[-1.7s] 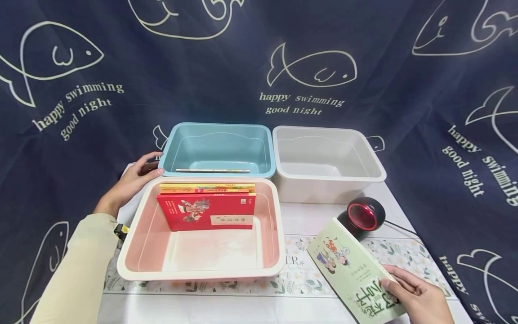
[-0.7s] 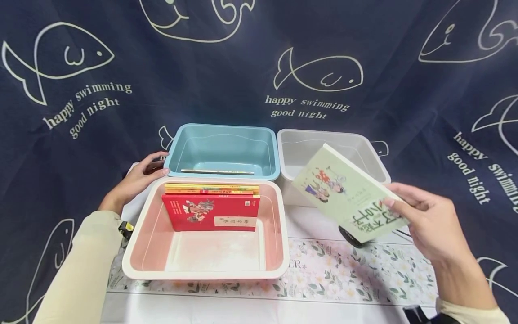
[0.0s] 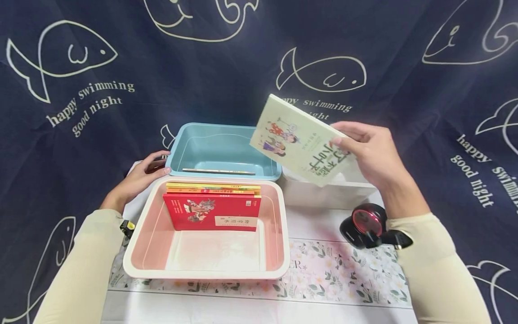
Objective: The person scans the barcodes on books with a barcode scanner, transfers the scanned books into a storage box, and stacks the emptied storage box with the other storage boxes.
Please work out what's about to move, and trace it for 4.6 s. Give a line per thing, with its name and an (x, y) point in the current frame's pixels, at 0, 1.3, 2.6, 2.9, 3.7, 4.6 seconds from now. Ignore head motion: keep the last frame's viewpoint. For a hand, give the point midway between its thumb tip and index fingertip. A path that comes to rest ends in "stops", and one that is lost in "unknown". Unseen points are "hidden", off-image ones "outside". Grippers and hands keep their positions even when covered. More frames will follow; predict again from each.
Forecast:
pale green book: (299, 140) (222, 149) (207, 168) (205, 170) (209, 169) (216, 167)
right hand: (335, 135) (244, 137) (225, 169) (227, 171) (229, 168) (252, 190)

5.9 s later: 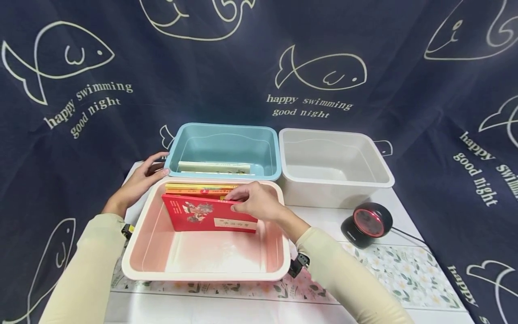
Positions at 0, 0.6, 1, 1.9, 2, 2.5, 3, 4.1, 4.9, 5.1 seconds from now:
red book: (212, 213) (211, 220) (216, 204) (270, 168) (277, 171) (325, 198) (364, 227) (371, 284) (369, 223) (364, 210)
right hand: (231, 205) (234, 204) (244, 189) (312, 155) (318, 159) (370, 190) (414, 227) (410, 293) (415, 224) (413, 206)

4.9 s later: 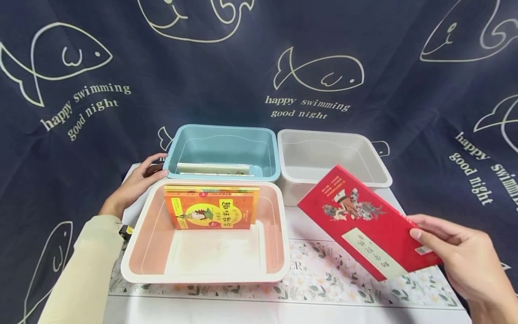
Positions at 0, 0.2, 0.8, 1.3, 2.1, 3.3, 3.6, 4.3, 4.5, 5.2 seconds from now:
red book: (368, 223) (363, 210) (338, 180) (306, 159) (254, 132) (231, 139) (223, 148) (214, 164) stops
right hand: (413, 224) (411, 205) (385, 169) (347, 142) (285, 113) (252, 123) (245, 134) (235, 160) (233, 166) (236, 169)

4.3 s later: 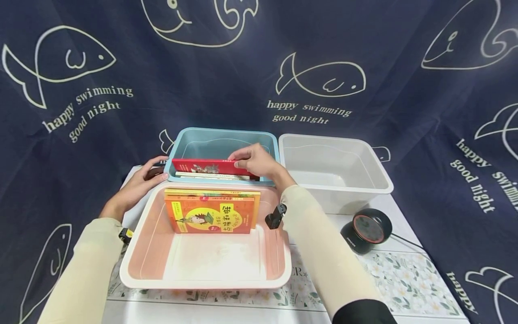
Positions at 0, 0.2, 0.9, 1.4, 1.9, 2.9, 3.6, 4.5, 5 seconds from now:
orange book with yellow circle: (212, 215) (212, 215) (212, 215) (212, 215) (212, 215) (211, 217) (211, 220) (216, 206) (245, 178)
right hand: (236, 163) (234, 170) (236, 173) (242, 166) (253, 193) (235, 207) (232, 209) (247, 191) (281, 168)

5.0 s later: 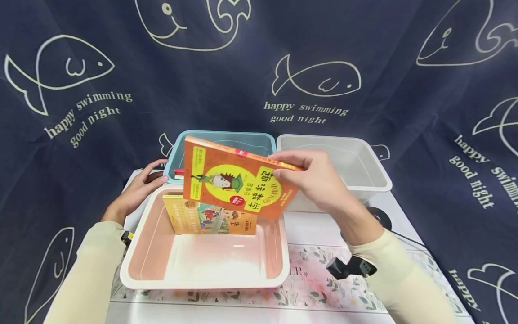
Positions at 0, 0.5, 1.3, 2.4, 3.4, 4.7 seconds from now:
orange book with yellow circle: (241, 178) (288, 170) (352, 215) (359, 283) (355, 216) (266, 135)
right hand: (276, 168) (329, 163) (396, 217) (397, 290) (396, 218) (297, 122)

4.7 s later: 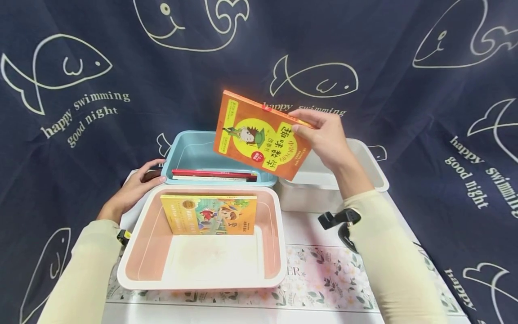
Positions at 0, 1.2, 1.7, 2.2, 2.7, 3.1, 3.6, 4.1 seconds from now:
orange book with yellow circle: (264, 135) (220, 154) (212, 165) (209, 169) (208, 171) (210, 170) stops
right hand: (295, 123) (242, 144) (232, 161) (228, 170) (228, 172) (229, 170) (236, 165) (247, 185)

